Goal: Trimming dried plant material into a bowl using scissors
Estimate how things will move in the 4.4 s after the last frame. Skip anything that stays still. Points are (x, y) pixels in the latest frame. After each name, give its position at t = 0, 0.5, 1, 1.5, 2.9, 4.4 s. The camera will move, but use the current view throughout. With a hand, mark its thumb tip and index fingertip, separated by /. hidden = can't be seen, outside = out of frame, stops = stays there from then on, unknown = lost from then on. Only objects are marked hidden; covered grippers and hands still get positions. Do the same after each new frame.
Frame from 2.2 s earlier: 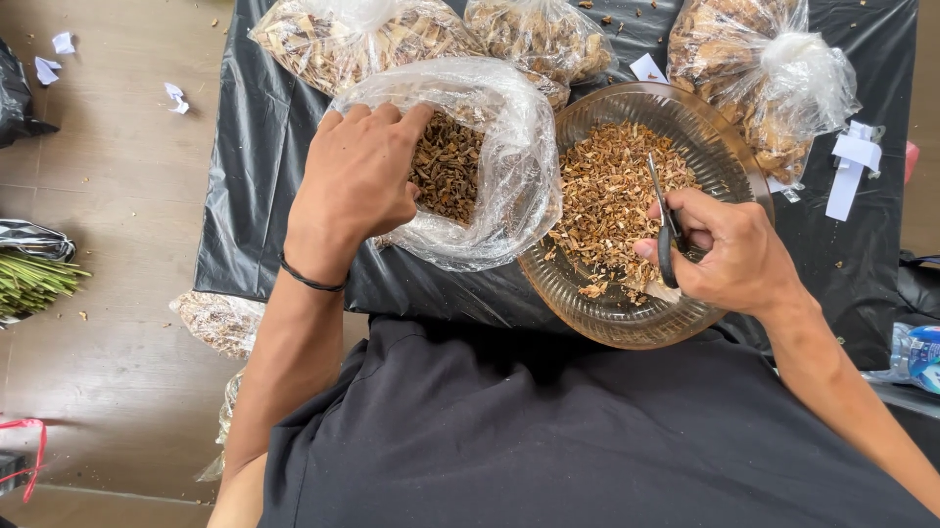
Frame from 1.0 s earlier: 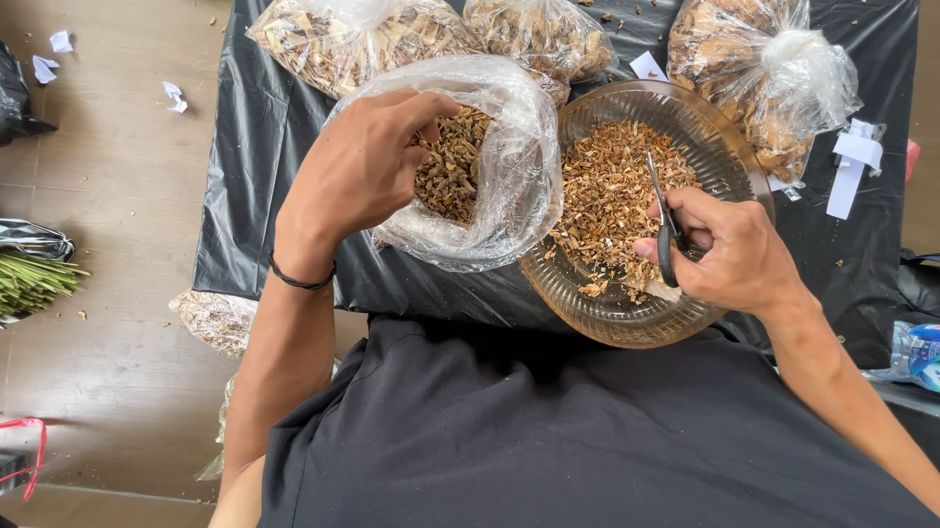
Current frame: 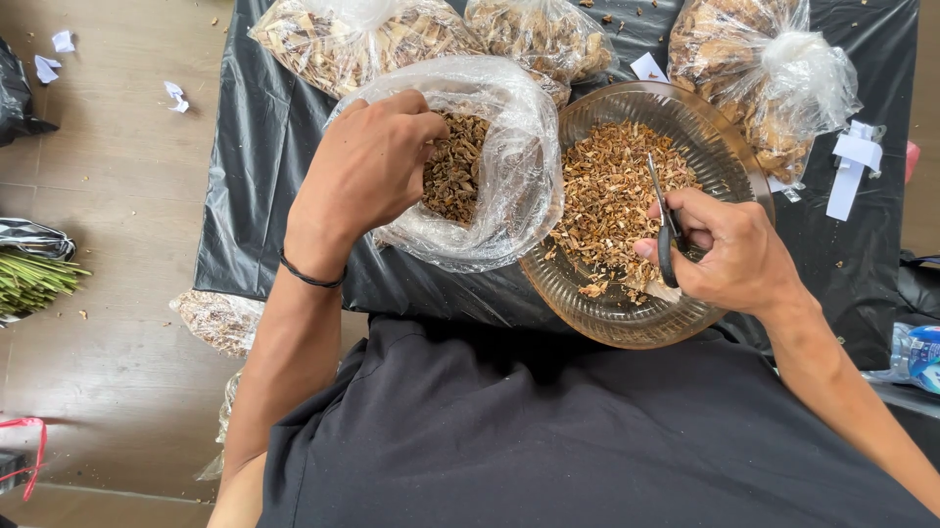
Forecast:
left hand: (408, 135)/(428, 150) (427, 140)/(448, 133) (418, 145)/(434, 158) (433, 142)/(441, 152) (392, 130)/(403, 149) (426, 142)/(428, 156)

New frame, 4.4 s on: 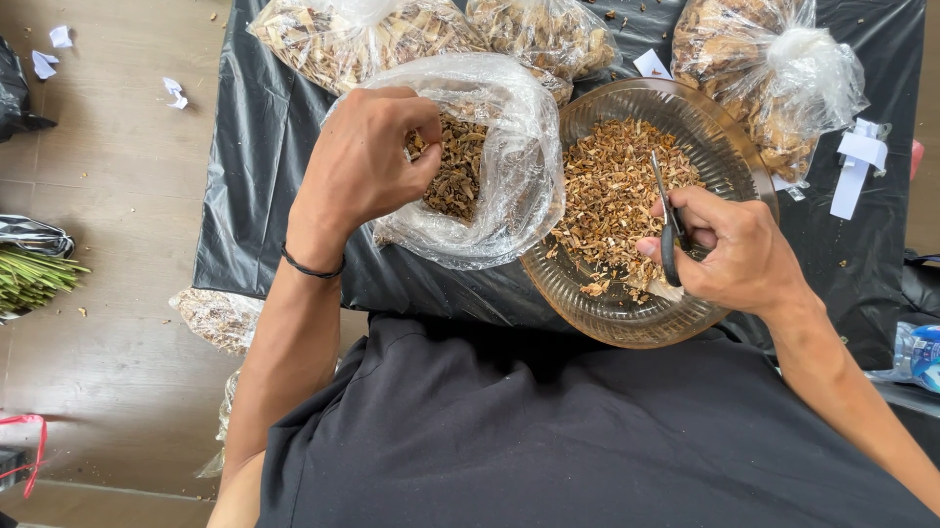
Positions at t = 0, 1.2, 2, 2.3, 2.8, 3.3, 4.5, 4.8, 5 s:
black-handled scissors: (668, 217) (667, 231) (660, 247) (660, 242) (660, 245) (658, 247) stops
small dried plant piece: (421, 142) hidden (631, 207) stops
left hand: (427, 140)/(429, 154) (511, 185)/(510, 191) (616, 226)/(617, 225) (624, 225)/(622, 221) (624, 224)/(625, 226) (619, 223)/(627, 225) (616, 215)/(633, 219) stops
right hand: (642, 243)/(663, 225) (642, 262)/(653, 230) (643, 276)/(644, 263) (646, 273)/(645, 260) (647, 276)/(648, 269) (639, 280)/(643, 270) (643, 275)/(648, 267) (639, 280)/(643, 269) (637, 279)/(643, 268)

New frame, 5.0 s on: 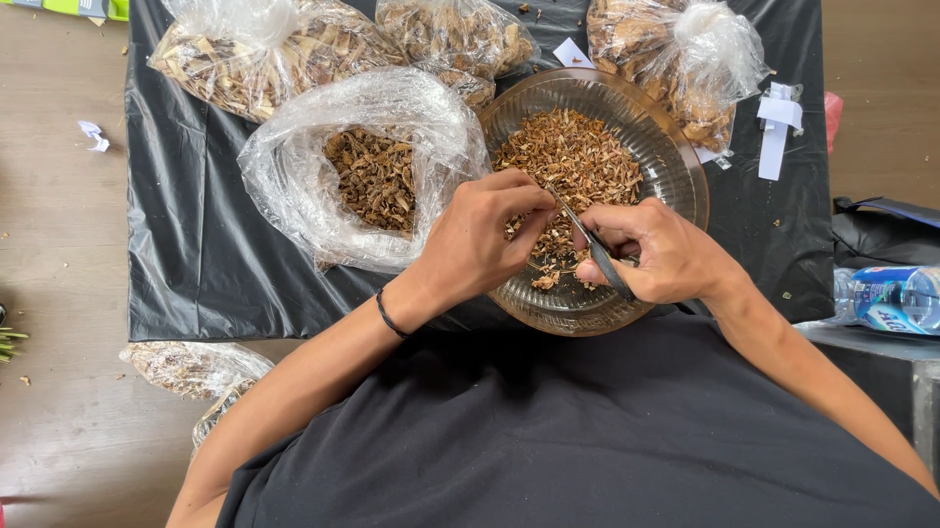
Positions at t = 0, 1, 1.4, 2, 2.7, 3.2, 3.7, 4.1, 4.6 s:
black-handled scissors: (587, 238) (585, 239) (589, 241) (587, 236) (604, 210) stops
left hand: (543, 212)/(560, 210) (545, 210)/(557, 216) (540, 207)/(554, 212) (537, 204)/(548, 210) (563, 266)/(567, 235) (420, 235)/(374, 231) (334, 191)/(345, 202) (355, 177)/(370, 195) (351, 180)/(384, 185)
right hand: (576, 270)/(582, 259) (576, 269)/(576, 258) (576, 275)/(580, 263) (583, 265)/(581, 257) (588, 228)/(593, 216) (578, 233)/(595, 223) stops

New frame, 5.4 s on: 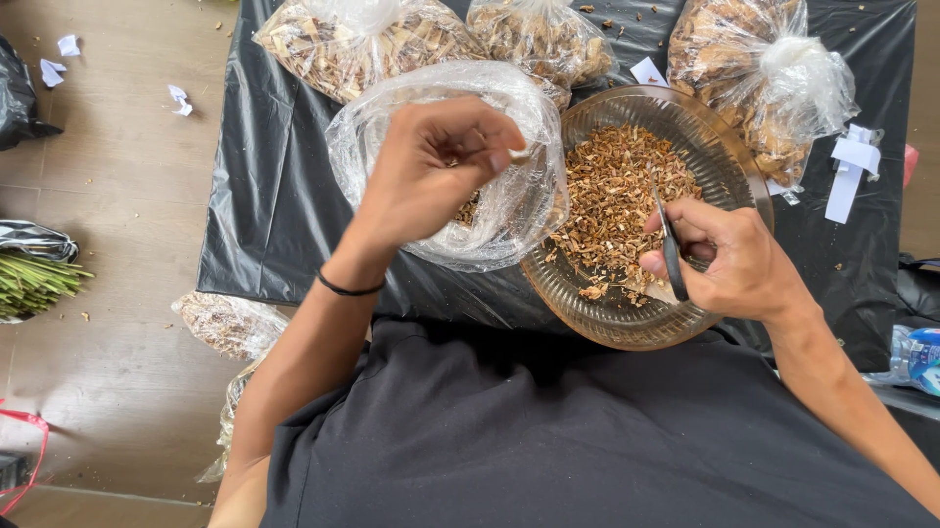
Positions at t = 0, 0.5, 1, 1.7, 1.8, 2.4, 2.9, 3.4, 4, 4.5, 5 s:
black-handled scissors: (667, 235) (675, 248) (670, 247) (665, 252) (663, 249) (666, 253) (669, 260) (664, 254) stops
thin dried plant sliver: (519, 153) (642, 188) (643, 200) (637, 219) (635, 218) (632, 216) (638, 232) (633, 224) (634, 227) (633, 227) (630, 218)
left hand: (507, 155)/(521, 156) (622, 193)/(644, 178) (626, 199)/(641, 196) (614, 216)/(631, 222) (614, 214)/(629, 220) (613, 212)/(625, 216) (612, 224)/(630, 231) (611, 219)/(629, 225) stops
right hand: (644, 260)/(651, 239) (665, 281)/(652, 262) (656, 276)/(656, 268) (647, 278)/(651, 274) (644, 277)/(647, 272) (644, 277)/(644, 275) (651, 283)/(657, 281) (649, 280)/(649, 278) stops

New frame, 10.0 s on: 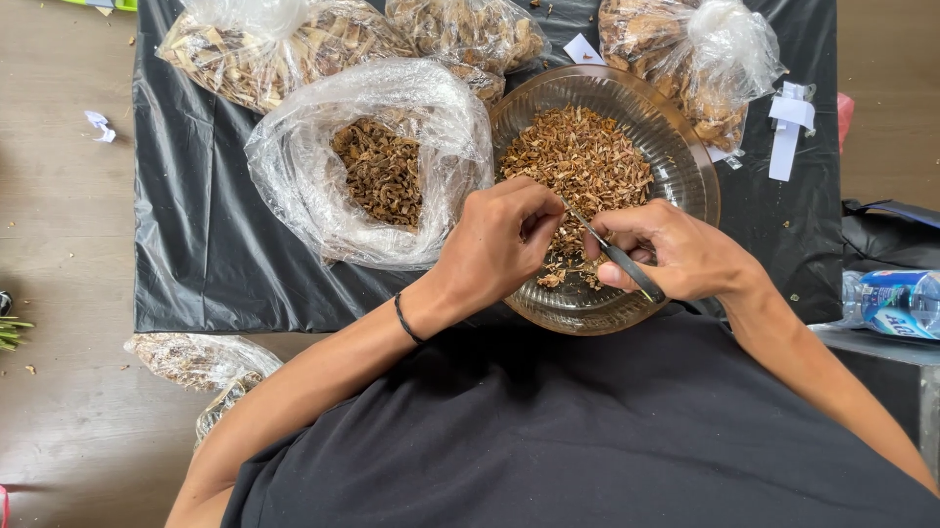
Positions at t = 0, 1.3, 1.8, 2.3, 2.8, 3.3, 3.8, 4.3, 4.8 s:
black-handled scissors: (608, 248) (600, 249) (600, 245) (626, 206) (647, 181) (639, 185) stops
left hand: (548, 217)/(560, 215) (543, 219)/(557, 224) (537, 222)/(545, 232) (552, 234)/(558, 224) (392, 185)/(381, 157) (365, 181)/(362, 168) (323, 169)/(354, 169) (334, 153)/(364, 165) (357, 174)/(361, 127)
right hand: (596, 271)/(598, 270) (588, 275)/(582, 270) (593, 280)/(582, 260) (610, 239)/(611, 209) (613, 198)/(631, 165) (609, 208)/(623, 169) stops

